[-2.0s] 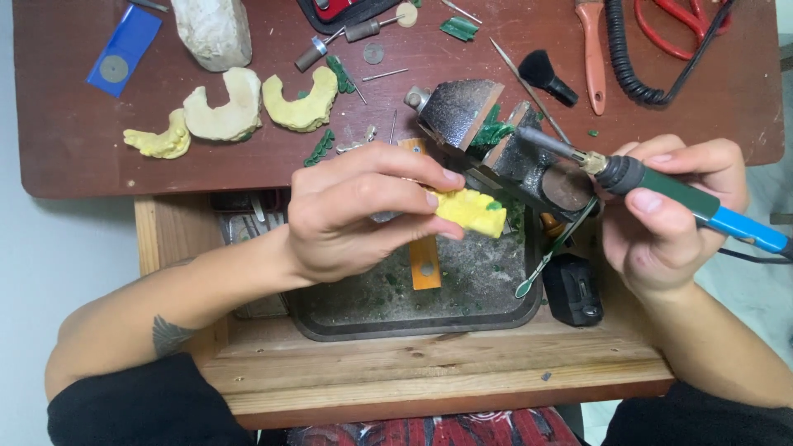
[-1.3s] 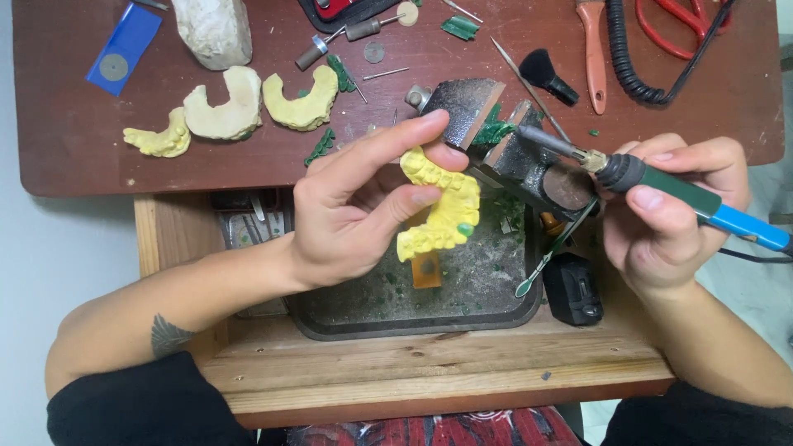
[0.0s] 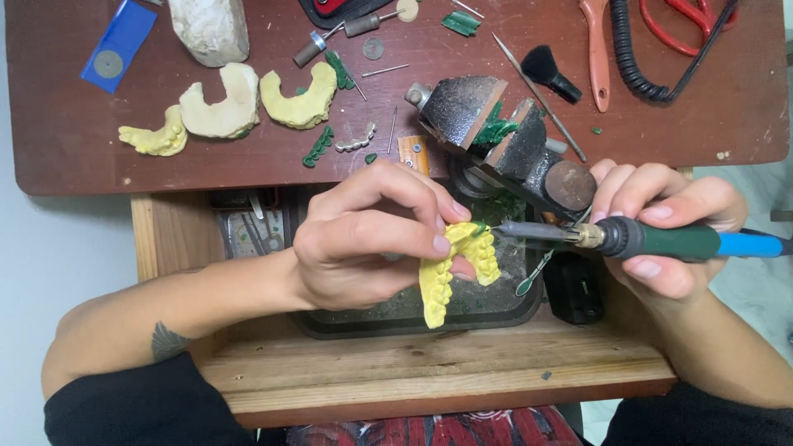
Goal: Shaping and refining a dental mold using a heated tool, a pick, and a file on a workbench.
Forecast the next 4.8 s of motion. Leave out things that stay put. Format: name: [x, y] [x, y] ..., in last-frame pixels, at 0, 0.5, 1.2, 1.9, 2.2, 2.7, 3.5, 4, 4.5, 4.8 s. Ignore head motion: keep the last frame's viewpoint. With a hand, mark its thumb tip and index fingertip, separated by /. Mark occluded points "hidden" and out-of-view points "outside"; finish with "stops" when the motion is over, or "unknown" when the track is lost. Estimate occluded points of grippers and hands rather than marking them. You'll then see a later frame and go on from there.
left hand: [470, 270]/[445, 247] [470, 268]/[447, 249] [472, 271]/[446, 251] [470, 269]/[448, 250] [470, 272]/[449, 250] [471, 273]/[448, 250] [470, 274]/[448, 252] [471, 275]/[448, 252] [472, 289]/[440, 238] [471, 292]/[439, 236]
right hand: [635, 262]/[651, 223] [627, 262]/[650, 225] [624, 260]/[649, 223] [620, 259]/[647, 225] [624, 262]/[649, 224] [625, 260]/[650, 224] [625, 262]/[651, 224] [628, 259]/[653, 224] [641, 259]/[658, 218] [634, 259]/[655, 220]

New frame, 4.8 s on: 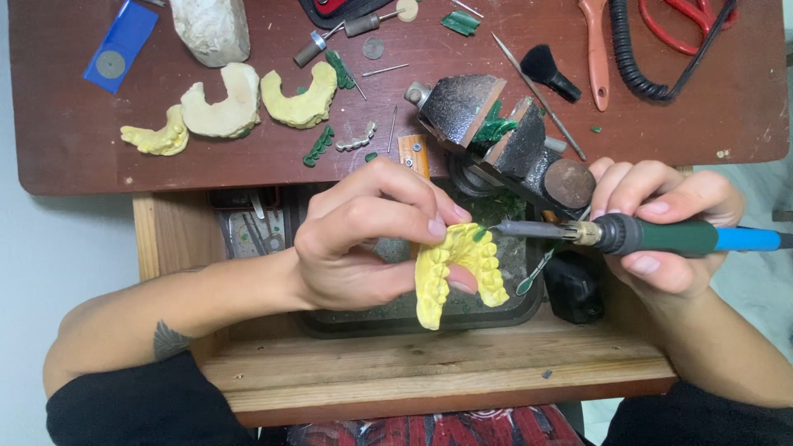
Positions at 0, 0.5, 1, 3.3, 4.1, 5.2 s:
bright yellow dental mold: [457, 258] [458, 256] [458, 256] [440, 190] [439, 206] [456, 197]
small green wax tooth cap: [480, 234] [479, 234] [479, 233] [467, 202] [466, 221] [483, 212]
left hand: [469, 289]/[437, 233] [471, 285]/[438, 233] [471, 285]/[438, 233] [437, 186]/[448, 147] [448, 201]/[459, 155] [444, 205]/[439, 167]

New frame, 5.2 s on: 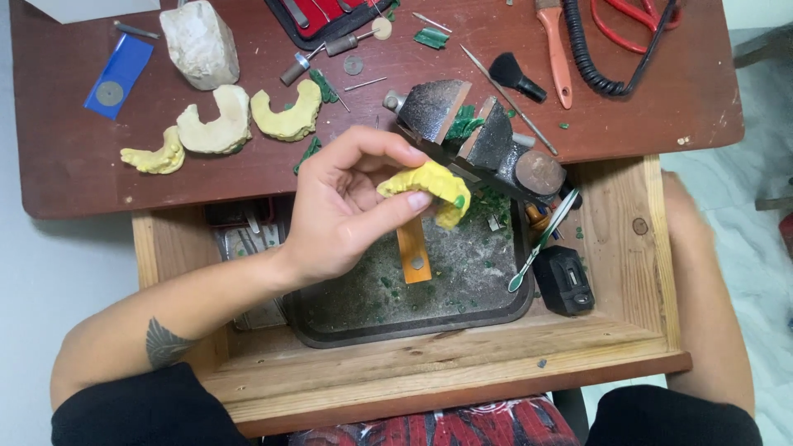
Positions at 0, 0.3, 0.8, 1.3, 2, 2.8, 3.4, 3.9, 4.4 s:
bright yellow dental mold: [434, 190] [436, 222] [437, 236] [442, 237] [450, 242] [403, 180] [426, 206] [431, 210] [436, 221]
small green wax tooth cap: [458, 202] [453, 239] [445, 263] [447, 261] [461, 256] [421, 192] [453, 224] hidden hidden
left hand: [424, 198]/[416, 163] [426, 226]/[404, 218] [426, 249]/[394, 234] [437, 240]/[403, 228] [447, 287]/[417, 246] [432, 227]/[410, 149] [446, 259]/[426, 144] [454, 257]/[439, 156] [455, 262]/[441, 171]
right hand: [657, 189]/[658, 181] [692, 205]/[720, 176] [477, 245]/[480, 226] [482, 245]/[485, 229] [492, 231]/[483, 214] [596, 40]/[613, 32] [476, 229]/[482, 211] [458, 216]/[477, 223] [457, 231]/[474, 239]

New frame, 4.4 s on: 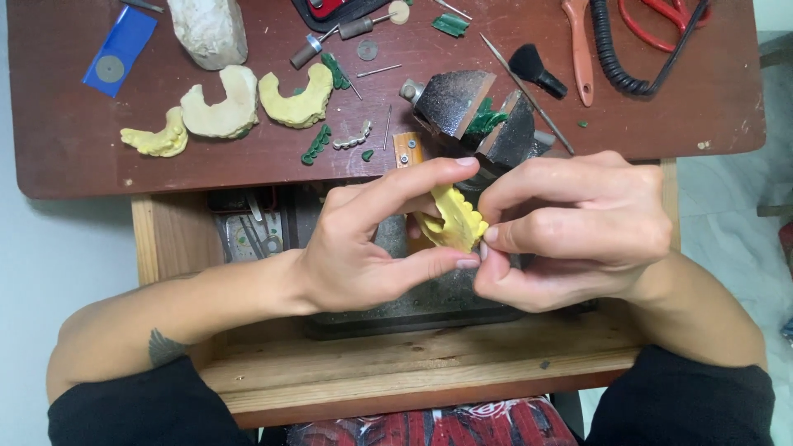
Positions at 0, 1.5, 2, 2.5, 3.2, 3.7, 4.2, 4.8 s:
bright yellow dental mold: [455, 219] [455, 222] [446, 204] [427, 188] [437, 217] [431, 221] [432, 229] [454, 233]
small green wax tooth cap: hidden [474, 243] [468, 225] [438, 184] [455, 228] [450, 230] [453, 241] hidden
double-ended metal pick: hidden hidden hidden [644, 92] [607, 298] [574, 310] [572, 313] [594, 267]
left hand: [472, 263]/[464, 167] [465, 263]/[470, 193] [460, 248]/[455, 175] [425, 205]/[442, 160] [463, 255]/[466, 202] [458, 248]/[456, 210] [459, 259]/[461, 217] [469, 264]/[459, 197]

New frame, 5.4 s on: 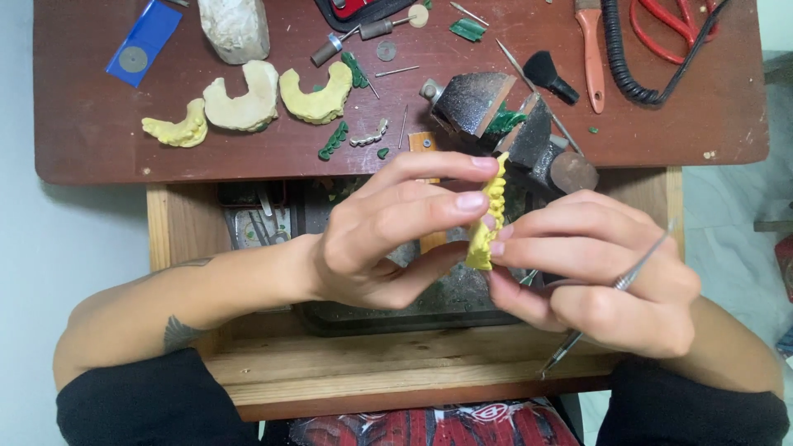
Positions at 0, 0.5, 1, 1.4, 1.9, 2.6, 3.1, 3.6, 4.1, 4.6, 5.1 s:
bright yellow dental mold: [488, 221] [473, 236] [455, 251] [459, 258] [456, 247] [459, 229] [481, 242] [466, 249] [460, 262] [366, 106] [296, 139]
small green wax tooth cap: hidden [488, 253] [479, 259] [480, 265] [479, 251] [480, 242] [492, 241] [501, 240] [508, 255] [508, 243] [539, 225]
double-ended metal pick: [607, 301] [711, 300] [648, 301] [641, 295] [636, 316] [639, 265] [621, 266] [644, 251] [652, 243] [653, 246] [687, 241]
left hand: [473, 230]/[471, 202] [477, 280]/[447, 226] [459, 279]/[439, 225] [469, 284]/[446, 254] [468, 274]/[446, 214] [469, 266]/[446, 187] [478, 286]/[484, 267] [469, 260]/[447, 255] [475, 278]/[426, 256] [373, 116]/[377, 44] [297, 176]/[299, 117]
right hand: [487, 275]/[566, 298] [627, 341]/[658, 314] [562, 315]/[566, 286] [531, 292]/[570, 273] [525, 284]/[557, 285] [546, 259]/[578, 246] [501, 249]/[601, 254] [517, 255]/[615, 254] [521, 259]/[618, 243] [522, 256]/[631, 251] [545, 239]/[668, 243]

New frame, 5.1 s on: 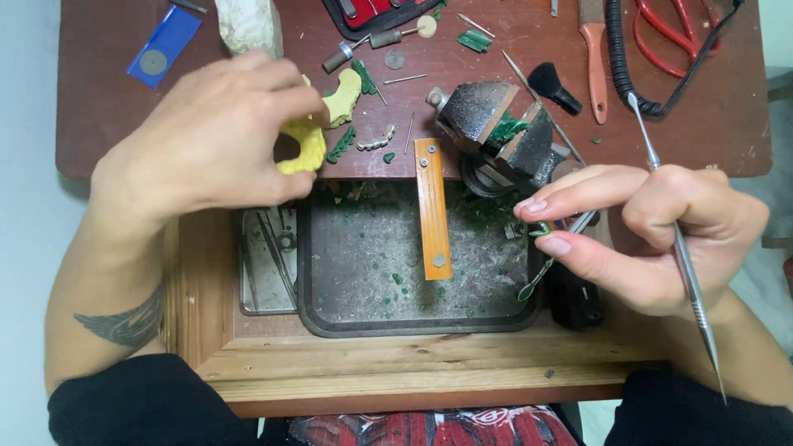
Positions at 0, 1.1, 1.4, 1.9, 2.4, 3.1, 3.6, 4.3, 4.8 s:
bright yellow dental mold: [306, 141] [331, 125] stops
small green wax tooth cap: [539, 229] [508, 228] hidden hidden hidden hidden [452, 229] [443, 221] [444, 227]
double-ended metal pick: [682, 248] [632, 257] [586, 282] [709, 1] hidden hidden hidden hidden hidden
thin metal file: [544, 108] [544, 108] [544, 108] [544, 108] [544, 108] [544, 108] [549, 101] [543, 239] [499, 234]
pale yellow horseshoe dental cast: [339, 104] [340, 79] stops
left hand: [305, 177]/[309, 121] [449, 235]/[437, 197] [486, 251]/[480, 233] [464, 255]/[463, 243] [455, 234]/[461, 218] [456, 237]/[456, 221] [451, 251]/[444, 233] [442, 238]/[430, 201] [442, 246]/[429, 205]
right hand: [545, 244]/[663, 249] [506, 240]/[601, 271] [491, 257]/[562, 280] [542, 1]/[583, 113] outside/[577, 65] [568, 155]/[580, 144] [590, 143]/[587, 111] [570, 259]/[562, 242] [564, 253]/[550, 234]

